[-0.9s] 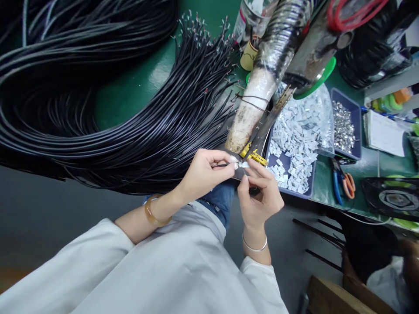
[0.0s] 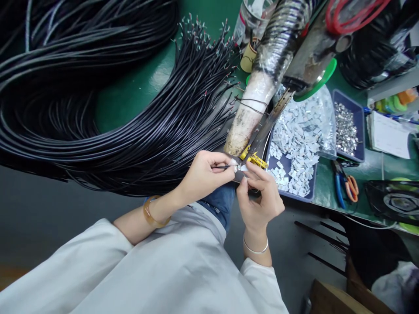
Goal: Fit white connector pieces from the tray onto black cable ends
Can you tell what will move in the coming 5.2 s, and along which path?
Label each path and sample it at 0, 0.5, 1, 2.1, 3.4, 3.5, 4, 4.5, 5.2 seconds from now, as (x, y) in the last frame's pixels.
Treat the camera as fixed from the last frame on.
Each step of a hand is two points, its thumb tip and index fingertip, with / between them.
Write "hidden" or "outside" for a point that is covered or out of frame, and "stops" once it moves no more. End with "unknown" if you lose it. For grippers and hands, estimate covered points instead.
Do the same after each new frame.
black cable: (221, 167) (221, 176) (222, 171) (219, 188) hidden hidden hidden hidden hidden
white connector piece: (243, 167) (242, 177) (244, 170) (238, 197) hidden hidden hidden hidden hidden
white connector piece: hidden hidden hidden hidden (252, 171) (245, 169) (240, 173) (238, 175) (243, 175)
thin solder wire: hidden hidden hidden (296, 180) hidden hidden hidden hidden (258, 158)
left hand: (237, 171)/(239, 173) (236, 181)/(231, 187) (238, 173)/(235, 180) (231, 187)/(230, 190) (238, 180)/(233, 190) (239, 180)/(236, 185) (246, 186)/(230, 194) (245, 188)/(230, 195) (238, 180)/(232, 181)
right hand: (242, 179)/(243, 182) (244, 183)/(245, 184) (243, 177)/(244, 178) (306, 197)/(304, 184) (254, 179)/(252, 181) (248, 177)/(246, 176) (242, 179)/(239, 179) (242, 183)/(238, 181) (242, 185)/(242, 186)

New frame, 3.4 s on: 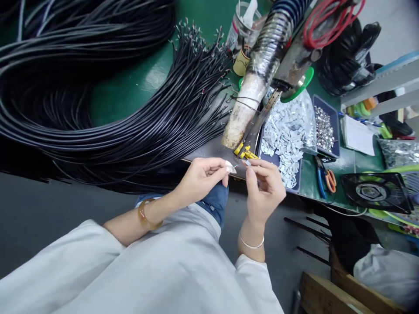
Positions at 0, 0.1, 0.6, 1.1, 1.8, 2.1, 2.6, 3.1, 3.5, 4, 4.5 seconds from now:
black cable: (219, 168) (220, 168) (221, 170) (220, 171) (217, 164) (218, 165) (219, 161) stops
white connector piece: (247, 162) (240, 161) (236, 165) (234, 167) (239, 166) (239, 167) (239, 161) (243, 156) (241, 158) stops
left hand: (235, 170)/(230, 180) (235, 171)/(233, 175) (242, 175)/(228, 183) (242, 176)/(227, 185) (234, 171)/(229, 172) (234, 171)/(229, 172) (236, 165)/(235, 168) (236, 160)/(235, 162) (235, 163)/(234, 164) (235, 164)/(234, 168) (234, 164)/(236, 168)
right hand: (248, 170)/(247, 171) (244, 168)/(241, 168) (237, 171)/(235, 170) (238, 174)/(235, 172) (238, 175)/(238, 175) (243, 175)/(243, 174) (236, 174)/(237, 174) (238, 169)/(240, 169) (239, 167)/(240, 167) (240, 171)/(243, 172) (237, 167)/(239, 166)

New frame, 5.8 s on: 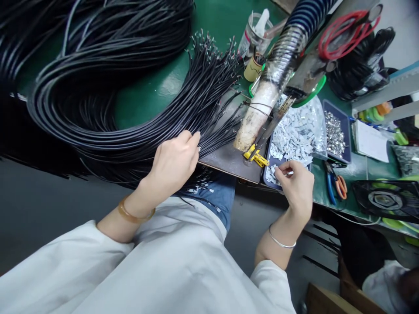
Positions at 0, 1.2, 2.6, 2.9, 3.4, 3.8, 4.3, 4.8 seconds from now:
black cable: hidden (234, 172) (233, 175) (231, 167) (231, 163) stops
white connector piece: hidden (260, 167) (254, 170) (252, 171) (251, 165) (254, 159) (254, 161) (252, 163)
left hand: (197, 148)/(201, 139) (251, 177)/(245, 181) (251, 184)/(248, 185) (249, 175)/(246, 175) (247, 169)/(246, 170) (248, 163)/(247, 164) stops
right hand: (278, 170)/(279, 174) (261, 175)/(259, 174) (258, 177)/(255, 176) (255, 182)/(254, 179) (248, 176)/(248, 176) (250, 169)/(250, 166) (248, 167)/(250, 167) (279, 176)/(286, 173)

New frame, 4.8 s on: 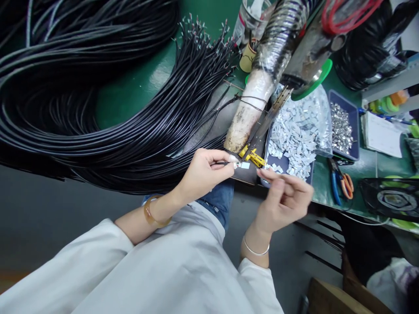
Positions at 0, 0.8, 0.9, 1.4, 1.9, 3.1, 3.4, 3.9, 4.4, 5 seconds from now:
black cable: hidden hidden hidden hidden hidden hidden (183, 118) (249, 232) (222, 174) (225, 178)
white connector piece: hidden hidden hidden hidden hidden hidden hidden hidden (253, 183) (242, 174)
left hand: (238, 167)/(240, 168) (239, 165)/(241, 167) (237, 167)/(240, 168) (236, 166)/(239, 167) (234, 173)/(240, 175) (208, 136)/(210, 136) (188, 124)/(186, 112) (247, 242)/(254, 242) (238, 180)/(240, 178) (248, 188)/(236, 194)
right hand: (275, 179)/(282, 176) (244, 173)/(246, 174) (244, 172)/(246, 173) (242, 172)/(244, 172) (270, 185)/(273, 184) (263, 196)/(273, 187) (290, 179)/(292, 183) (284, 169)/(282, 170) (259, 181)/(263, 186) (245, 180)/(243, 180)

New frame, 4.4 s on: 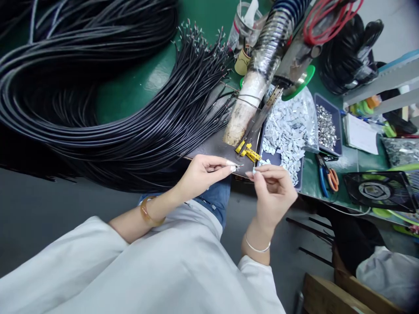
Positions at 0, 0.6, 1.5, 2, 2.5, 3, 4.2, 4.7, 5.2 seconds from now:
black cable: (221, 167) (225, 170) (221, 164) (221, 161) (222, 156) (222, 156) (223, 155) (223, 156) (223, 178)
white connector piece: (250, 174) (240, 166) (244, 170) (241, 161) (243, 156) (243, 156) (244, 155) (244, 157) (242, 178)
thin solder wire: hidden hidden hidden hidden hidden hidden (253, 141) (254, 142) (290, 168)
left hand: (236, 170)/(238, 170) (246, 177)/(235, 184) (242, 171)/(239, 170) (241, 166)/(238, 168) (239, 158)/(236, 162) (238, 160)/(236, 162) (237, 157)/(237, 160) (234, 159)/(236, 163) (233, 180)/(232, 186)
right hand: (256, 172)/(259, 176) (243, 172)/(241, 172) (247, 180)/(247, 177) (241, 174)/(241, 174) (242, 169)/(241, 169) (241, 170)/(240, 170) (240, 166)/(240, 164) (239, 164)/(240, 162) (289, 186)/(302, 177)

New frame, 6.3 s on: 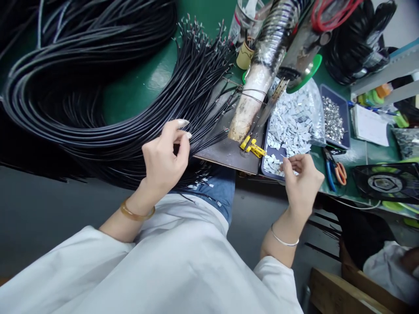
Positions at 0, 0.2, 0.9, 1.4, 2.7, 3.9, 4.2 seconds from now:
black cable: hidden hidden (191, 121) (233, 166) (229, 163) (228, 151) (226, 152)
white connector piece: hidden hidden hidden (266, 161) (258, 160) (250, 149) (247, 151)
left hand: (189, 137)/(192, 124) (206, 144)/(207, 139) (188, 126)/(191, 120) (249, 172)/(247, 170) (247, 169)/(245, 169) (243, 152)/(242, 155) (241, 154)/(240, 158)
right hand: (285, 160)/(287, 163) (275, 157)/(278, 161) (278, 156)/(279, 161) (268, 166)/(268, 169) (267, 171)/(263, 168) (245, 160)/(246, 159) (245, 159)/(246, 160)

